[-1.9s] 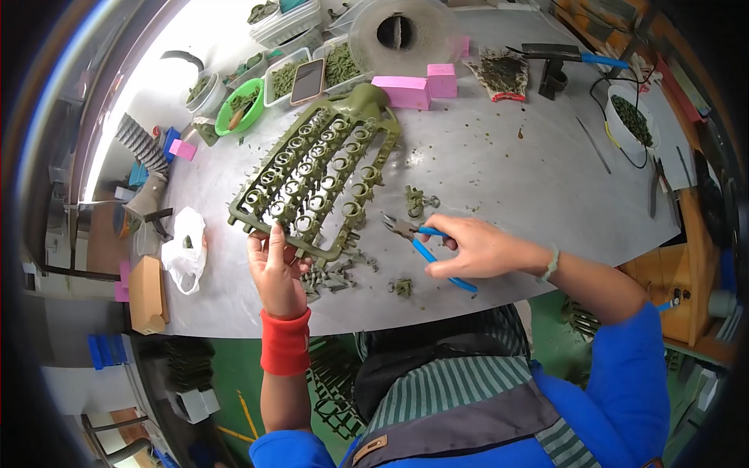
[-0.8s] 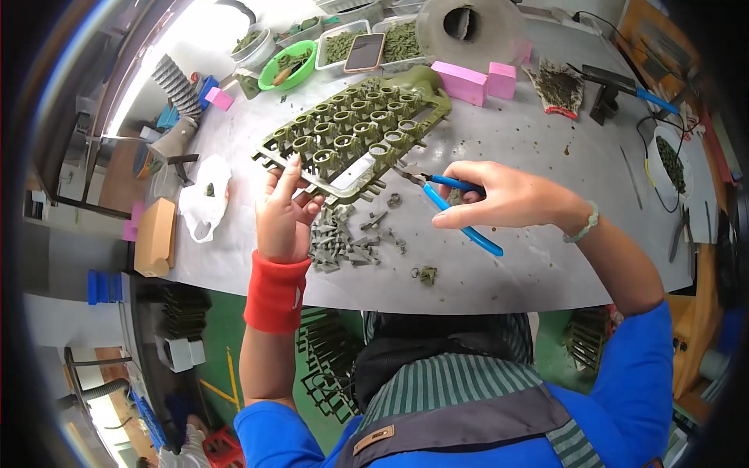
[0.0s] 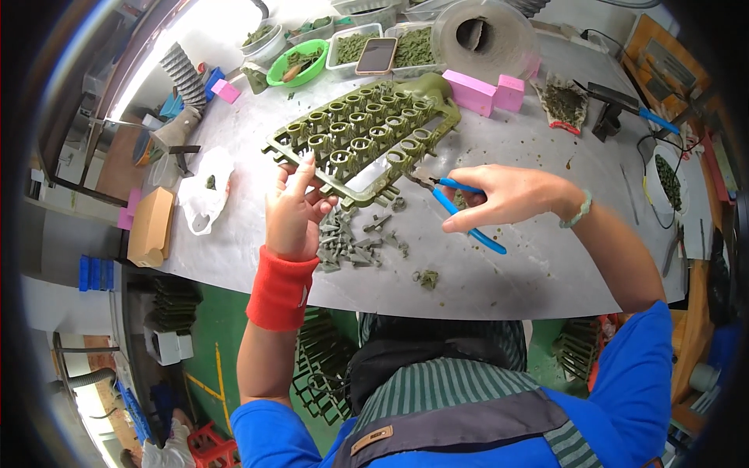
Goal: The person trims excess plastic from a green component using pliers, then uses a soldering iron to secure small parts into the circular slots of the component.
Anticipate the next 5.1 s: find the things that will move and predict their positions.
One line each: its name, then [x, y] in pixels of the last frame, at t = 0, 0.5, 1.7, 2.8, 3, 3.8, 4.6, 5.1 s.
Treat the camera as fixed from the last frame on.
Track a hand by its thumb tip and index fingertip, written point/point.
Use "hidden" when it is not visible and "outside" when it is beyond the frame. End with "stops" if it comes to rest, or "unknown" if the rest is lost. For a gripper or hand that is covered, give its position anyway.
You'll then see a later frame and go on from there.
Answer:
blue-handled cutting pliers: [449, 199] [446, 202] [452, 190] [450, 199] [450, 197] [455, 205] [467, 216] [533, 226]
left hand: [307, 155]/[307, 159] [309, 152]/[310, 158] [319, 130]/[319, 139] [311, 136]/[311, 145] [309, 138]/[310, 148] [318, 143]/[315, 151] [329, 146]/[322, 154] [321, 148]/[318, 152]
right hand: [450, 227]/[464, 208] [441, 230]/[460, 214] [457, 227]/[463, 202] [454, 230]/[463, 216] [458, 229]/[462, 217] [455, 235]/[473, 222] [475, 247]/[483, 235] [547, 228]/[531, 238]

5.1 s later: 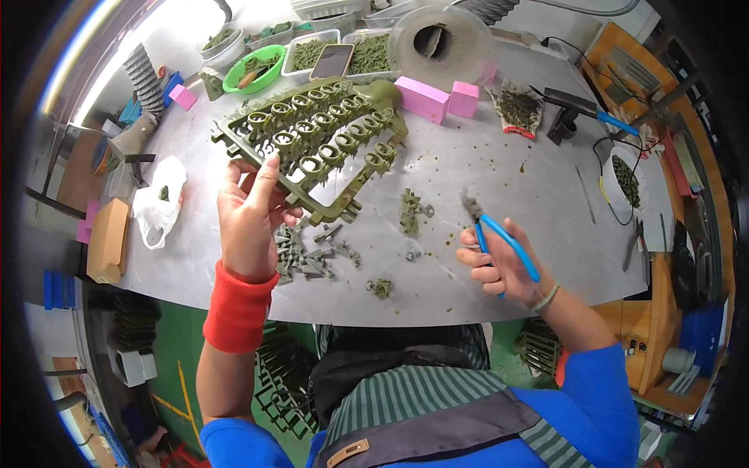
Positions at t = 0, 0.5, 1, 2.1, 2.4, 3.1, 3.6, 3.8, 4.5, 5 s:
blue-handled cutting pliers: [487, 232] [445, 253] [396, 228] [411, 221] [412, 207] [409, 194] [408, 185] [407, 188] [400, 190] [403, 193]
left hand: [271, 158]/[269, 162] [270, 160]/[270, 164] [270, 173]/[268, 179] [275, 177]/[275, 178] [265, 174]/[265, 175] [258, 160]/[258, 164] [258, 160]/[260, 163] [259, 161]/[260, 161] [259, 157]/[258, 160] [267, 160]/[267, 161]
right hand: [501, 233]/[485, 243] [432, 272]/[425, 261] [381, 253]/[405, 253] [403, 232]/[411, 244] [408, 231]/[417, 224] [398, 214]/[413, 210] [400, 208]/[423, 201] [402, 209]/[418, 203] [395, 213]/[419, 210] [398, 213]/[407, 207]

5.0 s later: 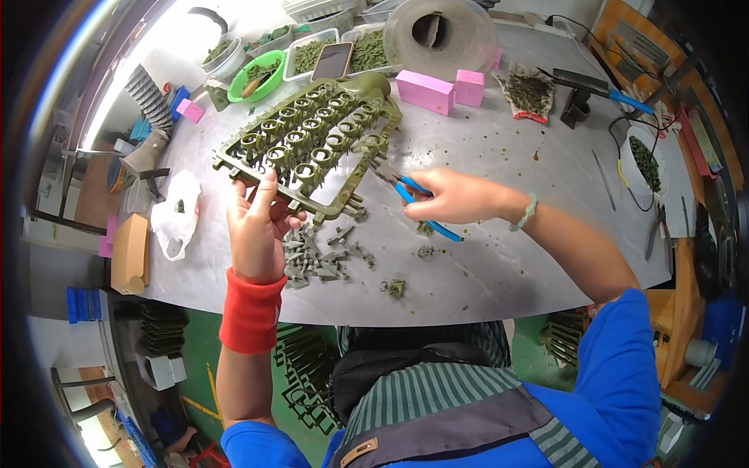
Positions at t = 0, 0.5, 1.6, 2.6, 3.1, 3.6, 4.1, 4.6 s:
green ring-mould tree frame: [311, 140] [307, 139] [305, 139] [270, 143] [273, 131] [407, 159] [595, 210] [582, 202]
blue-handled cutting pliers: [410, 192] [409, 195] [415, 201] hidden hidden [558, 206] stops
short pink foam block: [469, 88] [469, 88] [469, 88] [469, 88] [469, 88] [469, 88] [469, 88] [464, 103]
small green ring piece: hidden [449, 136] [449, 136] [423, 145] [395, 159] stops
left hand: [268, 172]/[268, 173] [262, 172]/[263, 173] [259, 174]/[263, 173] [200, 150]/[208, 147] [189, 154]/[193, 139] [277, 79]/[297, 70] [448, 110]/[454, 72] [448, 113]/[460, 95]
right hand: [405, 213]/[415, 206] [398, 214]/[420, 214] [405, 216]/[426, 217] [434, 162]/[422, 152] [369, 117]/[355, 108] [559, 236]/[545, 225] [647, 330]/[639, 310] [646, 304]/[634, 291]

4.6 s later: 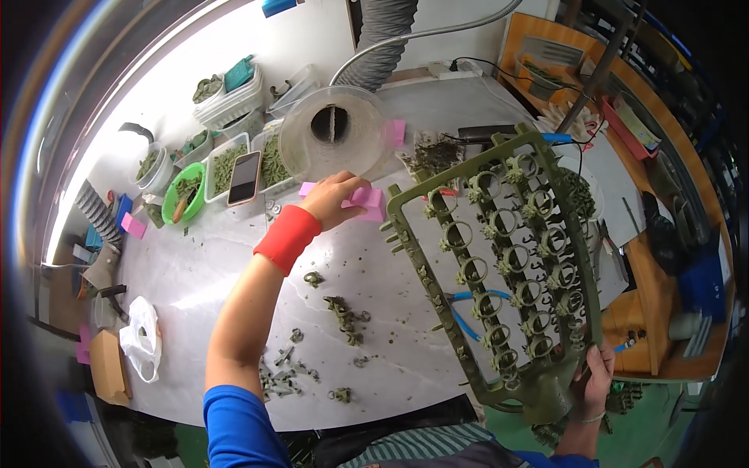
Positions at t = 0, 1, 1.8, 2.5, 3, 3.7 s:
green ring-mould tree frame: [506, 269] [531, 270] [499, 265] [471, 288] [444, 291] [402, 291]
long pink foam block: [328, 194] [342, 207] [342, 207] [344, 207] [356, 210] [346, 215]
short pink foam block: [369, 202] [385, 200] stops
small green ring piece: [314, 278] [314, 278] [340, 278] hidden hidden hidden
left hand: [358, 212]/[367, 189] [432, 323]/[447, 303] [355, 286]/[345, 271] [346, 218]/[340, 182] [357, 227]/[354, 193] [286, 345]/[290, 323]
right hand: [593, 346]/[580, 336] [608, 341]/[599, 326] [595, 326]/[582, 327] [558, 333]/[547, 331] [535, 330]/[523, 329] [482, 331]/[469, 332]

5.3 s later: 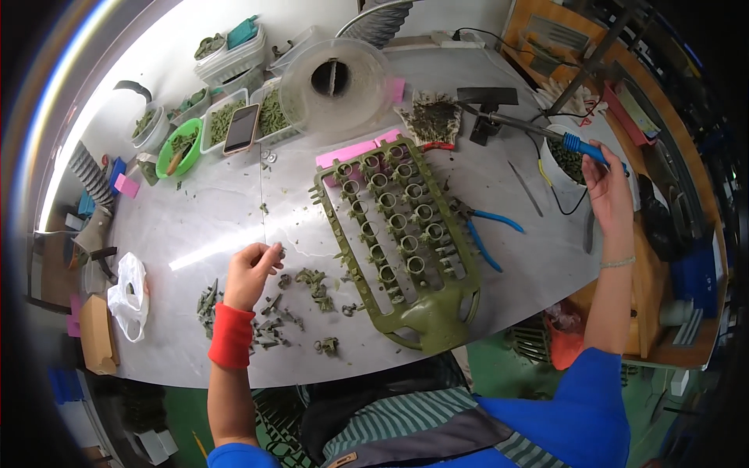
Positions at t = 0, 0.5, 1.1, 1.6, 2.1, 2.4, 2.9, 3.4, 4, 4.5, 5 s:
blue-handled soldering iron: [552, 137] [559, 160] [555, 166] [594, 165] [622, 84] [588, 104] [567, 114] [586, 113] [546, 175] [601, 259] [586, 268]
small green ring piece: [281, 252] [275, 257] [274, 257] [405, 148] [416, 145] stops
left hand: [279, 249]/[279, 257] [272, 267]/[277, 257] [274, 268]/[274, 245] [404, 158]/[406, 140] [410, 156]/[412, 139] [410, 153]/[411, 136] [411, 155]/[412, 139] [410, 157]/[411, 140] [295, 270]/[285, 274] [277, 242]/[280, 241] [281, 222]/[283, 213]
right hand: [604, 149]/[593, 144] [611, 174]/[600, 167] [609, 182]/[595, 174] [605, 219]/[592, 210] [576, 236]/[565, 228] [544, 233]/[537, 224] [531, 224]/[523, 215] [548, 242]/[542, 231] [585, 260]/[573, 251] [569, 272]/[567, 261] [557, 277]/[556, 268]

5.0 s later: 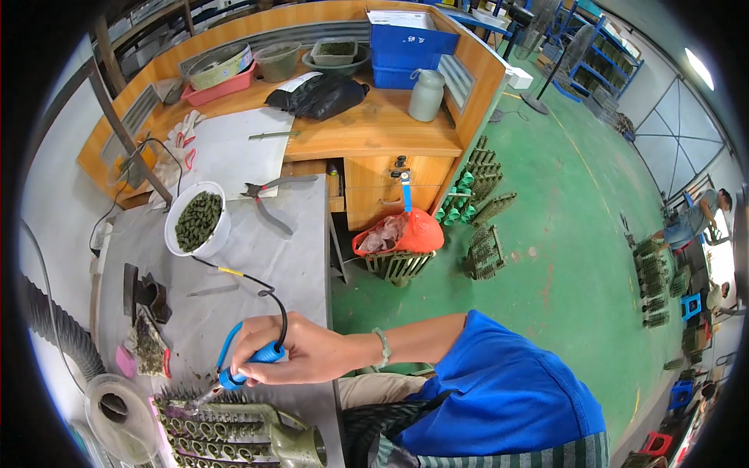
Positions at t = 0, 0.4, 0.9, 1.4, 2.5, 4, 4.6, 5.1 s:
blue-handled soldering iron: [228, 380] [226, 371] [216, 375] [212, 376] [250, 349] [272, 325] [246, 341] [243, 359]
small green ring piece: hidden [193, 464] [173, 406] [175, 401] hidden hidden hidden hidden
left hand: outside outside/[185, 465] [180, 411]/[164, 402] [181, 406]/[167, 399] outside [226, 426]/[217, 418] outside [199, 422]/[181, 415]
right hand: [254, 374]/[245, 372] [259, 345]/[251, 348] [244, 352]/[236, 355] [240, 353]/[233, 357] [286, 319]/[276, 324] [249, 339]/[249, 342] [283, 317]/[272, 322] [278, 330]/[268, 335]

